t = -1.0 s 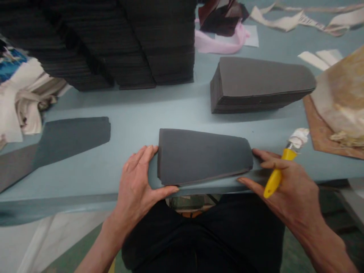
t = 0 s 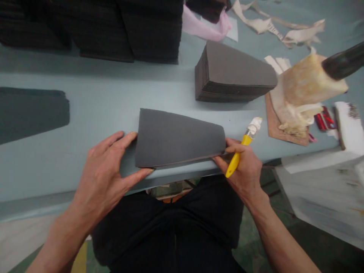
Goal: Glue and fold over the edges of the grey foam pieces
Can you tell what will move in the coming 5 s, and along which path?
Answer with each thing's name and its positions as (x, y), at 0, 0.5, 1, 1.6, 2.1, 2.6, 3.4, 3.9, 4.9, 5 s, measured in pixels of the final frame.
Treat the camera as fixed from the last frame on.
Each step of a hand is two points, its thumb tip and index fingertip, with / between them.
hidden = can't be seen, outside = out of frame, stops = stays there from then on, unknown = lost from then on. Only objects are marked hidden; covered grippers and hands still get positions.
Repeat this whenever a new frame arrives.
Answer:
yellow-handled glue brush: (243, 146) (243, 148) (243, 150) (254, 143) (252, 140) (243, 123) (244, 123) (246, 123) (345, 88) (330, 82)
left hand: (149, 167)/(138, 133) (147, 164)/(131, 131) (145, 163)/(130, 131) (147, 169)/(132, 127) unknown
right hand: (214, 154)/(225, 150) (217, 152)/(223, 151) (215, 157)/(224, 153) (225, 145)/(236, 144) (229, 138)/(236, 138) (225, 128)/(227, 125) (224, 130)/(227, 126) (223, 130)/(228, 126) outside/(314, 80) outside/(304, 79)

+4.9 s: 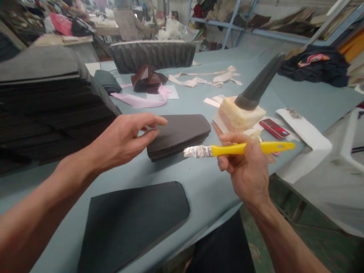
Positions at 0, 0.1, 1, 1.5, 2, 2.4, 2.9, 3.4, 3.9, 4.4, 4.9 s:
yellow-handled glue brush: (236, 149) (226, 145) (338, 113) (283, 125) (299, 124) (306, 124) (313, 129) (269, 118) (187, 129) (173, 132) (176, 134)
left hand: (159, 133)/(165, 127) (167, 129)/(171, 125) (170, 127)/(170, 126) (168, 128)/(168, 125) (169, 129)/(169, 125) (167, 128)/(168, 125) (172, 128)/(172, 126) (162, 126)/(173, 127) stops
right hand: (252, 137)/(219, 141) (241, 131)/(213, 141) (343, 95)/(313, 115) (275, 120)/(273, 133) (294, 116)/(281, 129) (302, 116)/(288, 131) (301, 117)/(293, 130) (262, 104)/(255, 117) (181, 114)/(180, 129) (161, 124)/(167, 134) (164, 130)/(167, 137)

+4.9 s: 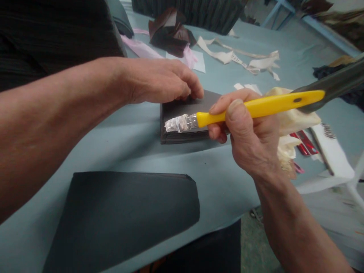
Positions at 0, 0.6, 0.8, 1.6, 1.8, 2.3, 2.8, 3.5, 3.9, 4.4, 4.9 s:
yellow-handled glue brush: (242, 111) (261, 116) (265, 116) (244, 128) (252, 128) (283, 125) (308, 123) (355, 122) (299, 129) (314, 131) (301, 132)
left hand: (186, 94)/(198, 102) (187, 94)/(199, 99) (186, 94)/(198, 99) (186, 94)/(196, 99) (186, 95)/(196, 99) (190, 94)/(195, 98) (192, 92)/(190, 98) (190, 90)/(190, 97) (193, 93)/(194, 99) (193, 93)/(193, 99) (196, 93)/(193, 99)
right hand: (232, 96)/(208, 114) (250, 105)/(230, 116) (247, 110)/(227, 114) (219, 132)/(213, 134) (229, 131)/(220, 133) (261, 127)/(250, 131) (295, 123)/(275, 126) (337, 118)/(313, 122) (273, 131)/(260, 133) (288, 131)/(277, 131) (265, 132)/(260, 135)

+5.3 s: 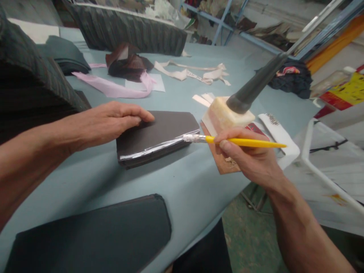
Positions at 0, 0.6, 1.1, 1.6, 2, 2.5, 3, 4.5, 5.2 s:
yellow-handled glue brush: (232, 141) (243, 132) (251, 123) (242, 134) (242, 127) (178, 91) (135, 90) (199, 95) (229, 99)
left hand: (142, 122)/(151, 124) (146, 120)/(150, 123) (146, 126)/(152, 127) (146, 128)/(152, 126) (148, 129)/(155, 128) (155, 142)/(158, 141) (156, 145)/(158, 147) (149, 144)/(154, 145) (155, 145)/(158, 142)
right hand: (215, 142)/(213, 143) (228, 130)/(224, 132) (232, 122)/(228, 124) (227, 133)/(222, 135) (226, 125)/(221, 127) (162, 88)/(159, 96) (117, 92)/(124, 100) (186, 93)/(185, 104) (215, 97)/(213, 107)

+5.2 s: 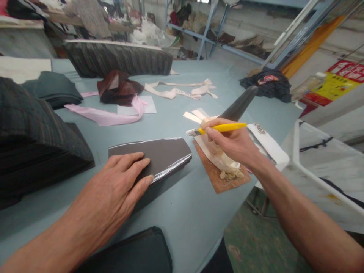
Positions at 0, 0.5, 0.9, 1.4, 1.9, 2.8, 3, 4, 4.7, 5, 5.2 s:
yellow-handled glue brush: (216, 129) (189, 130) (147, 133) (125, 136) (148, 132) (168, 129) (181, 128) (262, 175) (266, 200) (271, 207) (269, 209)
left hand: (150, 184)/(154, 173) (154, 192)/(149, 164) (152, 191)/(151, 165) (154, 193)/(153, 165) (155, 193)/(152, 166) (155, 192)/(152, 163) (155, 192)/(151, 162) (157, 185)/(150, 163) (154, 186)/(150, 162) (151, 185)/(150, 163) (146, 185)/(152, 158)
right hand: (203, 129)/(203, 135) (173, 128)/(173, 133) (127, 133)/(135, 139) (99, 140)/(115, 144) (125, 132)/(139, 138) (154, 129)/(158, 136) (167, 128)/(170, 134) (249, 169)/(237, 169) (258, 195)/(241, 194) (263, 203)/(244, 198) (260, 204)/(245, 202)

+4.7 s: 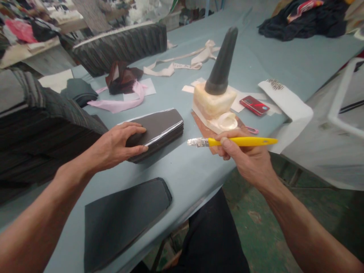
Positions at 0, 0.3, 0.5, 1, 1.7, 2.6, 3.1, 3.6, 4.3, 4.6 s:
yellow-handled glue brush: (231, 142) (233, 146) (232, 148) (242, 156) (255, 187) hidden hidden hidden (162, 202) (165, 186)
grey tapered foam piece: (151, 129) (151, 129) (148, 125) (150, 126) (100, 186) outside outside outside (119, 214) (130, 206)
left hand: (148, 147)/(147, 133) (145, 146)/(147, 133) (142, 146)/(149, 130) (140, 142)/(144, 131) (62, 230)/(56, 219) outside outside outside (67, 259)/(64, 248) (85, 244)/(84, 234)
right hand: (220, 137)/(215, 143) (222, 142)/(217, 146) (220, 143)/(217, 148) (230, 151)/(224, 154) (211, 190)/(220, 207) unknown

